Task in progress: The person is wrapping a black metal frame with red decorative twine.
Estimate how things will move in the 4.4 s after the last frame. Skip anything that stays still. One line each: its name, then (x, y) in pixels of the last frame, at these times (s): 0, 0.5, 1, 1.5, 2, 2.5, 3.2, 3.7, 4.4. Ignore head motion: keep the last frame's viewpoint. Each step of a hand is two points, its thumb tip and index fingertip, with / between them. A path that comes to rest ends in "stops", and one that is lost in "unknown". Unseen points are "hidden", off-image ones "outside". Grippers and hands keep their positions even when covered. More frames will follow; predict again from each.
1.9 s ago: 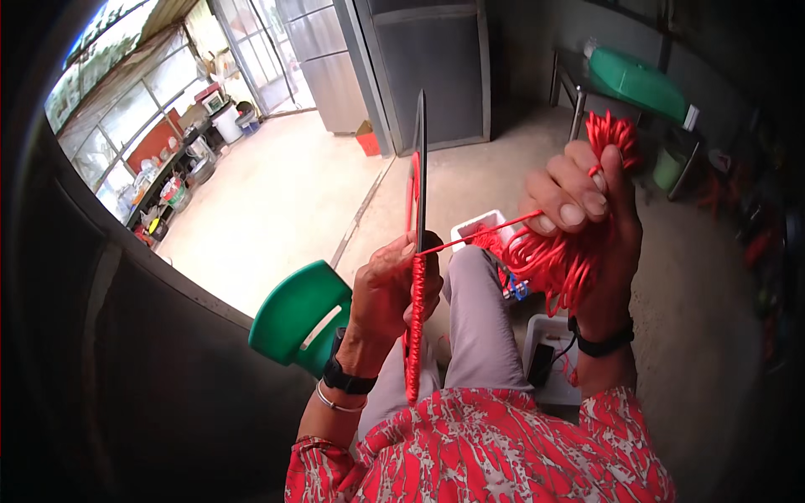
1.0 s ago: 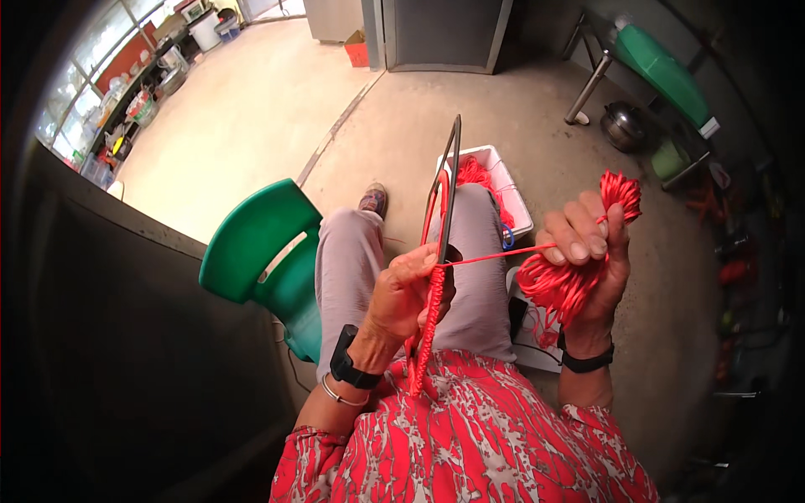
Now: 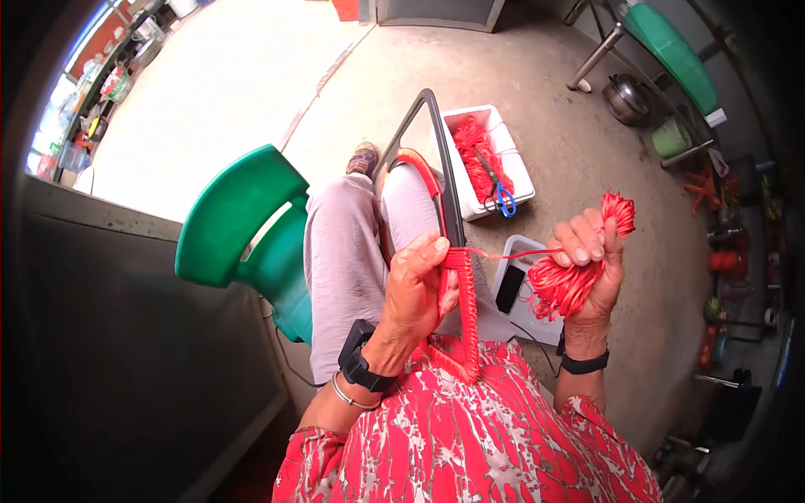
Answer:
bundle of red twine: (582, 259) (575, 253) (571, 250) (567, 252) (567, 254) (571, 259) (562, 267) (551, 268) (529, 271)
green plastic chair: (255, 239) (255, 239) (255, 239) (255, 239) (255, 239) (254, 241) (252, 243) (243, 247) (239, 239)
left hand: (440, 240)/(454, 250) (409, 246)/(428, 243) (411, 232)/(429, 235) (413, 238)/(429, 239) (249, 219)/(223, 196) (215, 206)/(194, 209) (210, 211)/(195, 226) (194, 215)/(185, 230) (326, 356)/(330, 356)
right hand: (618, 214)/(606, 243) (609, 212)/(594, 241) (608, 211)/(589, 239) (600, 217)/(585, 244) (596, 215)/(584, 242) (598, 218)/(587, 246) (589, 227)/(579, 256) (577, 227)/(569, 255) (540, 233)/(526, 246)

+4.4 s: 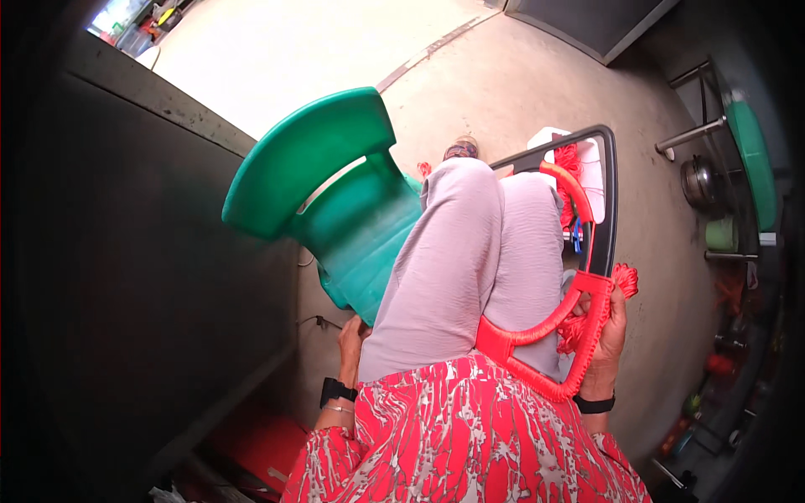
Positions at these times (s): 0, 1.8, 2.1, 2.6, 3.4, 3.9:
black metal frame partly wrapped in red twine: (556, 258) (561, 235) (590, 238) (620, 241) (610, 240) (594, 235)
bundle of red twine: (596, 308) (595, 280) (609, 282) (639, 286) (630, 286) (613, 281)
left hand: (359, 316)/(361, 317) (388, 322)/(397, 320) (385, 319)/(393, 316) (384, 299)/(391, 297) (380, 301)/(386, 299) (377, 298)/(383, 296)
right hand: (617, 280)/(603, 286) (577, 269)/(571, 270) (596, 272)/(587, 273) (629, 286)/(616, 288) (611, 274)/(596, 275) (599, 271)/(586, 277)

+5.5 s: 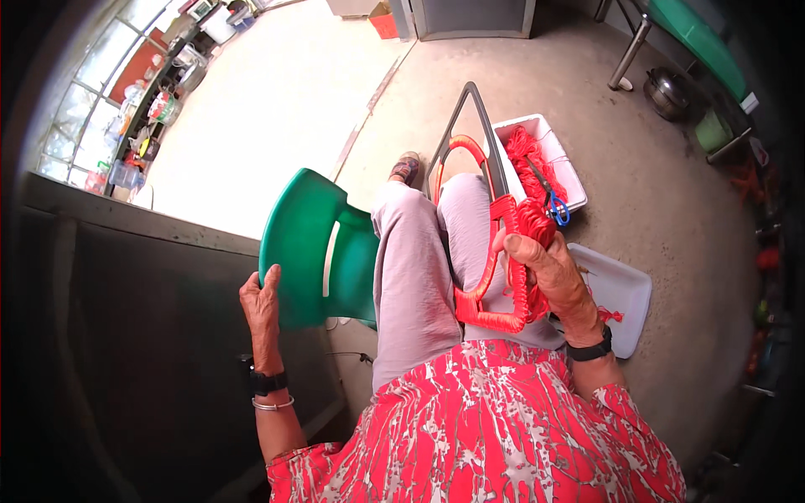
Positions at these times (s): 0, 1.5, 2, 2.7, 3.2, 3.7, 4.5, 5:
black metal frame partly wrapped in red twine: (475, 213) (465, 225) (457, 228) (456, 223) (478, 218) (483, 224) (469, 232) (456, 232)
bundle of red twine: (536, 241) (536, 233) (523, 260) (519, 258) (536, 252) (545, 252) (539, 293) (563, 280)
green plastic chair: (321, 254) (332, 308) (316, 319) (324, 329) (326, 334) (318, 331) stops
left hand: (271, 263)/(274, 278) (315, 344)/(316, 340) (430, 340)/(424, 320) (293, 345)/(293, 327) (287, 345)/(262, 325) (463, 312)/(469, 298) (479, 265)/(472, 237) (479, 285)/(462, 263)
right hand: (513, 240)/(500, 249) (513, 240)/(502, 244) (497, 268)/(490, 272) (495, 261)/(486, 266) (512, 253)/(499, 262) (527, 253)/(509, 262) (506, 302)/(504, 285) (530, 289)/(527, 286)

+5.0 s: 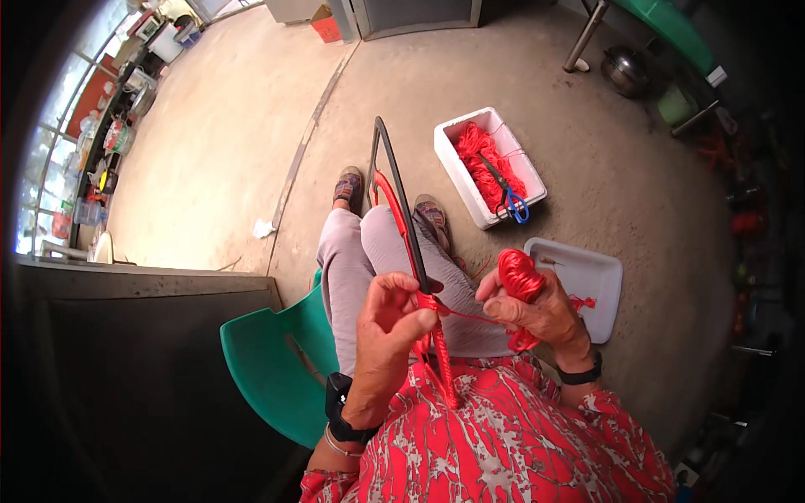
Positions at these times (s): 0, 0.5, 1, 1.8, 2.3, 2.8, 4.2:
black metal frame partly wrapped in red twine: (405, 258) (407, 280) (410, 277) (421, 263) (425, 262) (431, 265) (421, 272)
bundle of red twine: (521, 292) (581, 247) (692, 203) (433, 259) (409, 274) (409, 276) (625, 303)
left hand: (433, 311)/(415, 287) (408, 311)/(427, 307) (418, 307)/(434, 307) (430, 285)/(436, 271) (411, 279)/(427, 266) (405, 286)/(414, 259) (433, 281)/(453, 264)
right hand: (486, 305)/(485, 301) (592, 213)/(567, 217) (731, 180)/(705, 149) (455, 280)/(441, 257) (487, 298)/(481, 275) (475, 310)/(466, 290) (603, 311)/(617, 276)

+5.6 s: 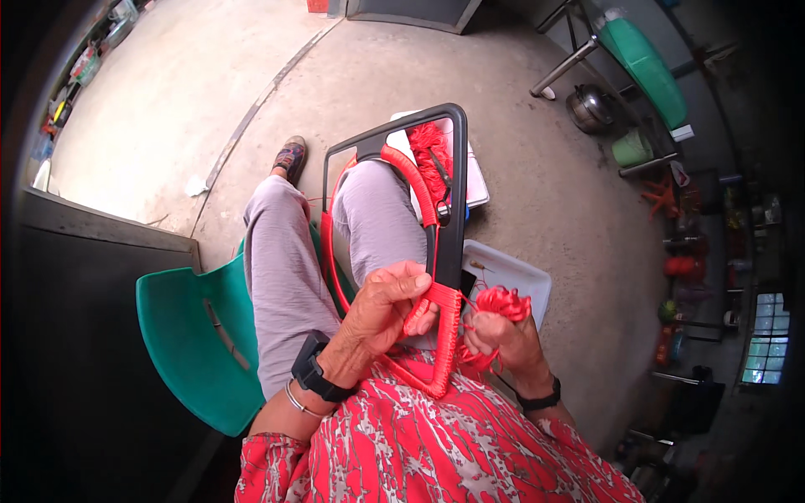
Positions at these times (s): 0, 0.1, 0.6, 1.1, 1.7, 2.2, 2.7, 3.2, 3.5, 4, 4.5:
black metal frame partly wrapped in red twine: (392, 249) (394, 248) (401, 240) (410, 243) (407, 246) (413, 240) (419, 241) stops
bundle of red twine: (494, 321) (500, 314) (502, 324) (555, 253) (509, 301) (512, 306) (513, 315) (518, 307) (522, 309) (513, 311) (511, 310)
left hand: (424, 275)/(432, 277) (429, 274)/(436, 278) (452, 269)/(460, 279) (460, 263)/(469, 272) (458, 267)/(469, 272) (459, 273)/(469, 279) (460, 279)/(473, 285) (462, 290)/(477, 300) (471, 293)/(479, 301) (464, 294)/(466, 299) (461, 297)/(465, 299)
right hand: (480, 315)/(487, 335) (485, 309)/(494, 329) (494, 313)/(500, 330) (556, 241)/(549, 222) (485, 283)/(493, 282) (490, 291)/(494, 297) (497, 300)/(498, 310) (508, 289)/(510, 304) (510, 290)/(514, 305) (503, 293)/(504, 311) (499, 293)/(500, 310)

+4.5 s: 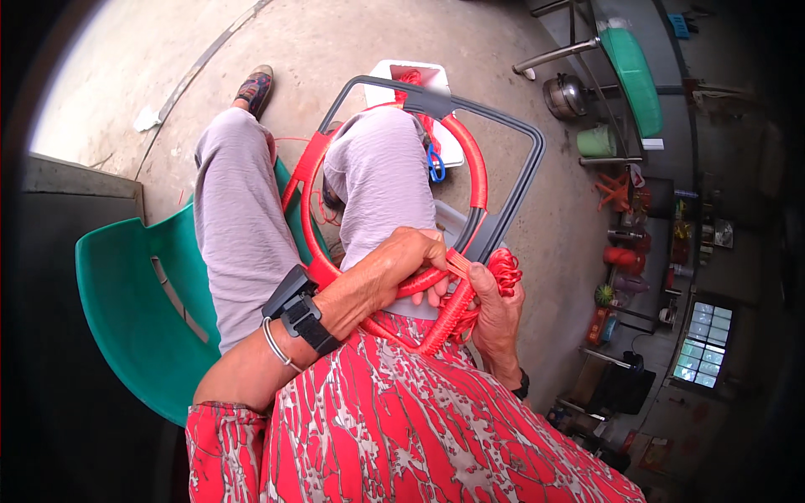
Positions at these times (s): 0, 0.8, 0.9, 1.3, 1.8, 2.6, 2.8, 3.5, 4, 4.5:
black metal frame partly wrapped in red twine: (402, 204) (405, 204) (406, 204) (407, 207) (404, 204) (410, 208) (413, 210) (499, 136) (356, 195) (357, 211)
bundle of red twine: (493, 284) (493, 283) (494, 284) (492, 283) (506, 290) (494, 299) (502, 282) (587, 295) (473, 260) (468, 281)
left hand: (442, 265)/(445, 267) (443, 258)/(447, 258) (442, 258)/(446, 259) (444, 256)/(451, 257) (451, 251)/(456, 262) (452, 253)/(451, 276) (457, 243)/(458, 266) (553, 241)/(546, 235) (429, 233)/(430, 246) (415, 261)/(417, 275)
right hand: (484, 266)/(481, 283) (481, 266)/(472, 270) (480, 267)/(470, 270) (475, 268)/(467, 269) (506, 265)/(493, 277) (478, 281)/(475, 299) (488, 265)/(484, 286) (567, 273)/(568, 281) (460, 249)/(459, 267) (466, 263)/(453, 278)

